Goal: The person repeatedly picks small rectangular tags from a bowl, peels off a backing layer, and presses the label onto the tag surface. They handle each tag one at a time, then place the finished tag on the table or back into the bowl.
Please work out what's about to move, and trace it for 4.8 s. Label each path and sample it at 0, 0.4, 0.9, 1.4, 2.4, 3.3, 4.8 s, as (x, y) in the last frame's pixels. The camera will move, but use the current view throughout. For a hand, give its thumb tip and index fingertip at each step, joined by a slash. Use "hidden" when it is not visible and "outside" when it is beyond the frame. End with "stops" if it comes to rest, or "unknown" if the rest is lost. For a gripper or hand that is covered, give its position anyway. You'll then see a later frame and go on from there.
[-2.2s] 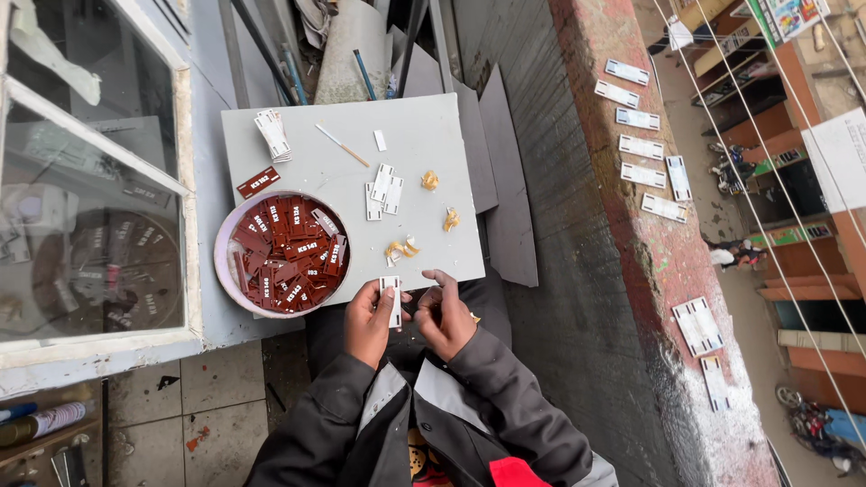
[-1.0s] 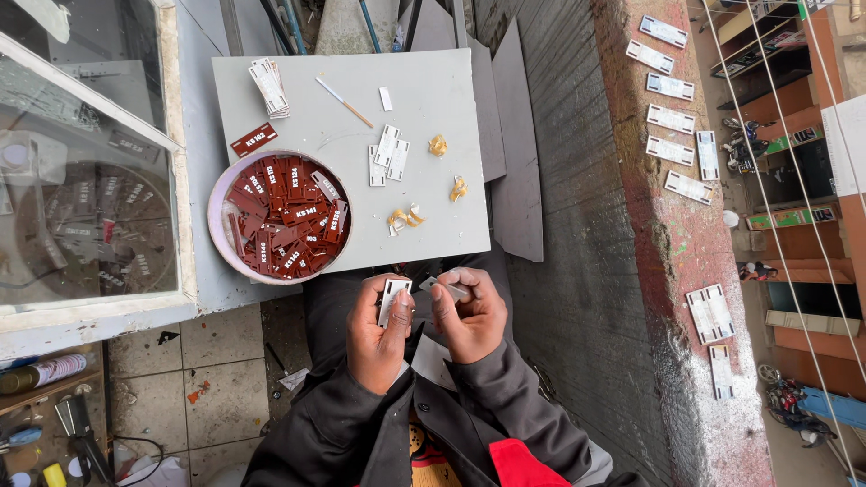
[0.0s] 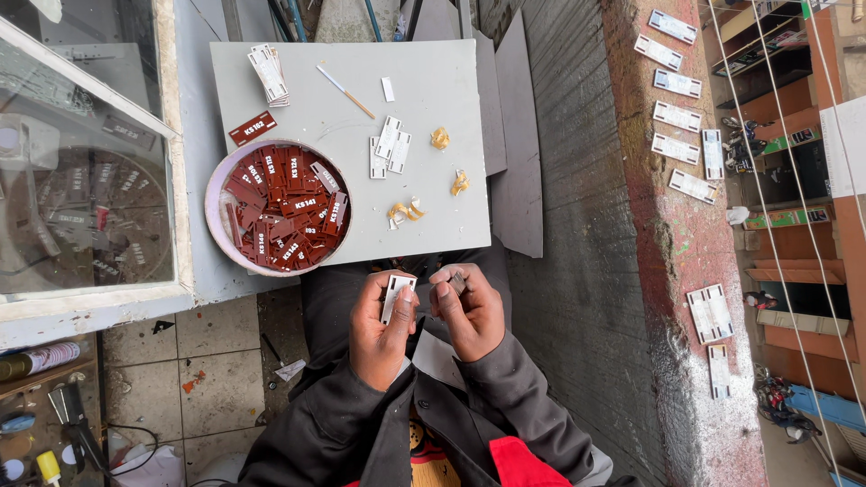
maroon tag KS 195, initially white-covered: (396, 298) (398, 296) (396, 290) (395, 291) (395, 292) (396, 293) (420, 308)
small metal blade: (448, 280) (432, 270) (427, 268) (422, 273) (423, 273) (423, 272) hidden
left hand: (404, 288)/(412, 283) (404, 287)/(411, 280) (403, 282)/(410, 277) (401, 282)/(407, 277) (401, 284)/(406, 278) (402, 280)/(408, 280) (428, 347)/(426, 268)
right hand: (441, 283)/(434, 278) (440, 278)/(422, 272) (431, 275)/(424, 272) (428, 276)/(424, 275) (429, 278)/(423, 277) (420, 279)/(418, 283) (448, 278)/(443, 288)

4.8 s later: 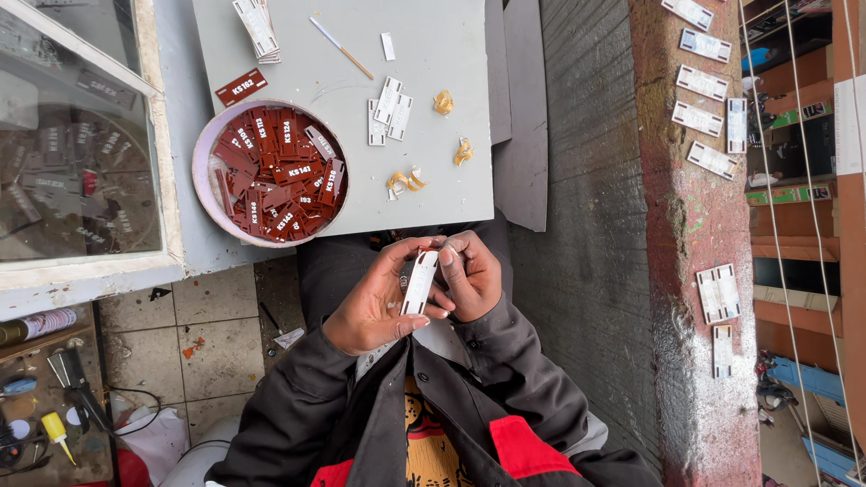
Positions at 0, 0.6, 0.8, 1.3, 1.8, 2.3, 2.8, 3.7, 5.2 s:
maroon tag KS 195, initially white-covered: (419, 283) (416, 278) (416, 276) (402, 265) (403, 266) (388, 260) (394, 268) (404, 276) (407, 284)
small metal blade: hidden (449, 271) (453, 266) (463, 255) (435, 282) (459, 249) (471, 253) (428, 277) (429, 277)
white and tan backing film: hidden (427, 274) (433, 275) (441, 275) (438, 297) (430, 248) (423, 255) (480, 255) (480, 255)
left hand: (427, 324)/(427, 242) (426, 322)/(420, 241) (424, 320)/(420, 242) (409, 316)/(403, 231) (414, 321)/(399, 230) (395, 308)/(384, 223) (396, 323)/(394, 230) (404, 335)/(409, 237) (399, 345)/(415, 247)
right hand: (449, 252)/(443, 262) (447, 266)/(447, 276) (461, 263)/(460, 276) (496, 254)/(486, 257) (419, 298)/(415, 289) (440, 288)/(441, 236) (445, 262)/(454, 269) (425, 286)/(428, 278) (428, 275)/(426, 275)

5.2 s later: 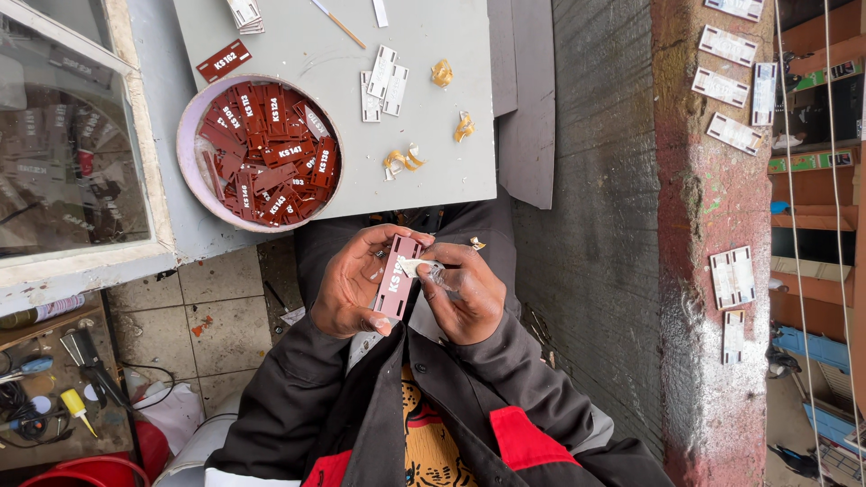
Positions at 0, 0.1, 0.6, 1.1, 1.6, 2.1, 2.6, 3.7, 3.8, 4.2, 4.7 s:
maroon tag KS 195, initially white-covered: (398, 276) (396, 276) (396, 278) (399, 279) (404, 281) (404, 281) (404, 282) (398, 261) (401, 261) (411, 263) (399, 253)
small metal blade: (421, 269) (416, 272) (416, 272) (433, 258) (431, 258) (431, 258) (433, 259) (461, 246) (443, 254) (471, 218) (398, 190)
left hand: (389, 342)/(407, 236) (387, 342)/(405, 235) (388, 343)/(406, 236) (393, 347)/(413, 238) (398, 349)/(416, 239) (400, 352)/(418, 240) (398, 349)/(416, 240) (405, 309)/(403, 220) (408, 307)/(403, 221) (420, 308)/(417, 228) (427, 299)/(416, 233)
right hand: (419, 267)/(418, 268) (419, 273)/(418, 272) (416, 274)/(417, 273) (424, 269)/(429, 258) (430, 267)/(434, 250) (431, 264)/(434, 246) (434, 263)/(436, 248) (466, 255)/(463, 246) (445, 258)/(448, 258) (482, 229)/(485, 222) (394, 192)/(403, 185)

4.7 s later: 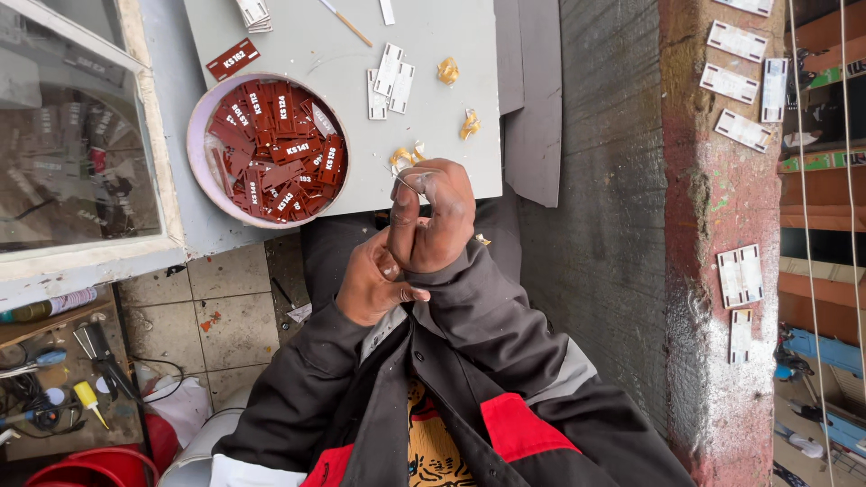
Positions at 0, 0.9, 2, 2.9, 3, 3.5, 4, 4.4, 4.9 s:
maroon tag KS 195, initially white-covered: (408, 251) (388, 235) hidden hidden hidden hidden hidden hidden hidden
second maroon numbered tag, initially white-covered: (387, 69) (387, 69) (384, 66) (370, 254) (372, 261) (381, 279) (399, 284) (398, 279) (394, 277)
small metal blade: (406, 187) (485, 143) (489, 242) (405, 217) (406, 217) (422, 231) stops
left hand: (435, 296)/(424, 231) (405, 263)/(387, 207) (390, 89)/(368, 71) (385, 244)/(397, 242) (381, 240)/(398, 242) (397, 256)/(403, 272) (402, 262)/(416, 263) (401, 260)/(412, 264) (396, 256)/(409, 264)
right hand: (402, 188)/(411, 181) (482, 154)/(498, 128) (491, 239)/(484, 227) (413, 221)/(407, 218) (416, 223)/(409, 220) (432, 237)/(427, 230) (441, 244)/(435, 233) stops

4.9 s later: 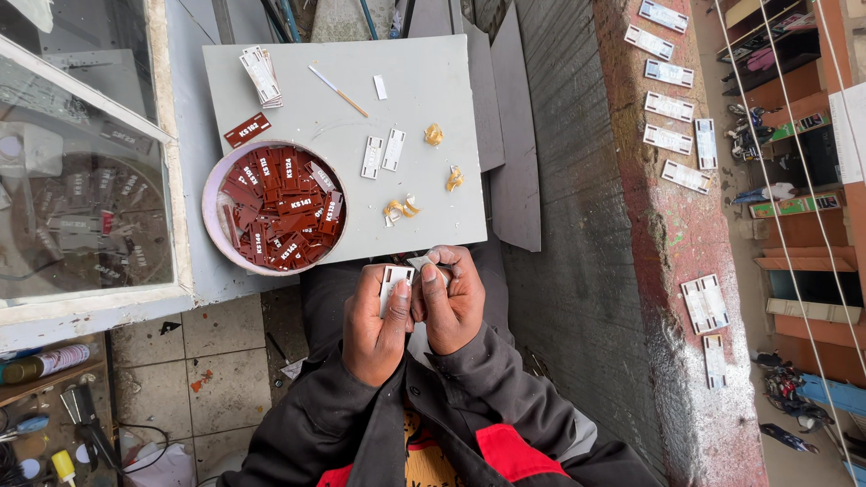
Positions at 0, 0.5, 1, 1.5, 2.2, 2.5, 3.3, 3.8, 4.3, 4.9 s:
second maroon numbered tag, initially white-covered: (395, 289) (395, 289) (392, 285) (391, 285) (389, 282) (387, 280) (413, 288) (412, 287) (389, 268) (387, 286)
small metal blade: (422, 262) (422, 261) (421, 261) (420, 261) (418, 262) (415, 266) (443, 244) (446, 262) (465, 269) (452, 270)
white and tan backing film: hidden hidden hidden hidden hidden hidden hidden (417, 281) (416, 296) (413, 264)
left hand: (395, 281)/(407, 289) (395, 281)/(408, 289) (396, 280)/(407, 288) (394, 279)/(406, 291) (396, 278)/(404, 292) (394, 276)/(404, 287) (427, 327)/(417, 242) (420, 341)/(411, 254) (389, 315)/(394, 238) (375, 343)/(397, 254)
right hand: (432, 271)/(424, 260) (432, 270)/(425, 262) (432, 270)/(423, 261) (430, 272)/(422, 263) (422, 268)/(412, 254) (423, 270)/(415, 258) (420, 261)/(424, 258) (429, 283)/(432, 283) (453, 294)/(454, 296) (439, 287)/(428, 279)

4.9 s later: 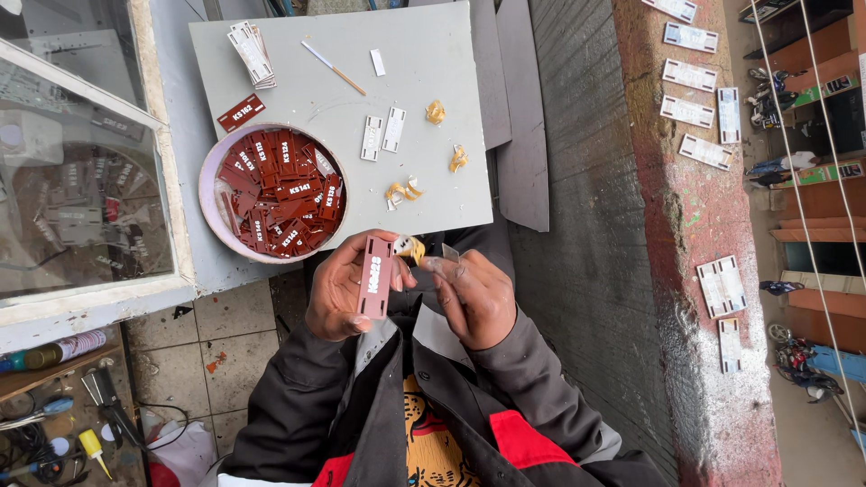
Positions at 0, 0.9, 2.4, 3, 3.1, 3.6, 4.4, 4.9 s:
second maroon numbered tag, initially white-covered: (376, 277) (387, 296) (391, 290) (387, 289) (390, 290) (379, 291) stops
small metal blade: (451, 256) (415, 275) (420, 272) (424, 271) (428, 268) (414, 284) (409, 303) (402, 312)
white and tan backing film: (410, 249) (411, 208) stops
left hand: (370, 334)/(394, 240) (353, 319)/(418, 275) (377, 311)/(415, 274) (362, 305)/(413, 268) (366, 309)/(418, 269) (330, 310)/(417, 277) (334, 308)/(424, 266) (330, 307)/(419, 265)
right hand: (437, 273)/(426, 265) (400, 300)/(399, 290) (399, 293)/(404, 288) (398, 298)/(408, 290) (398, 296)/(409, 291) (423, 306)/(407, 278) (402, 310)/(396, 296) (395, 327)/(402, 297)

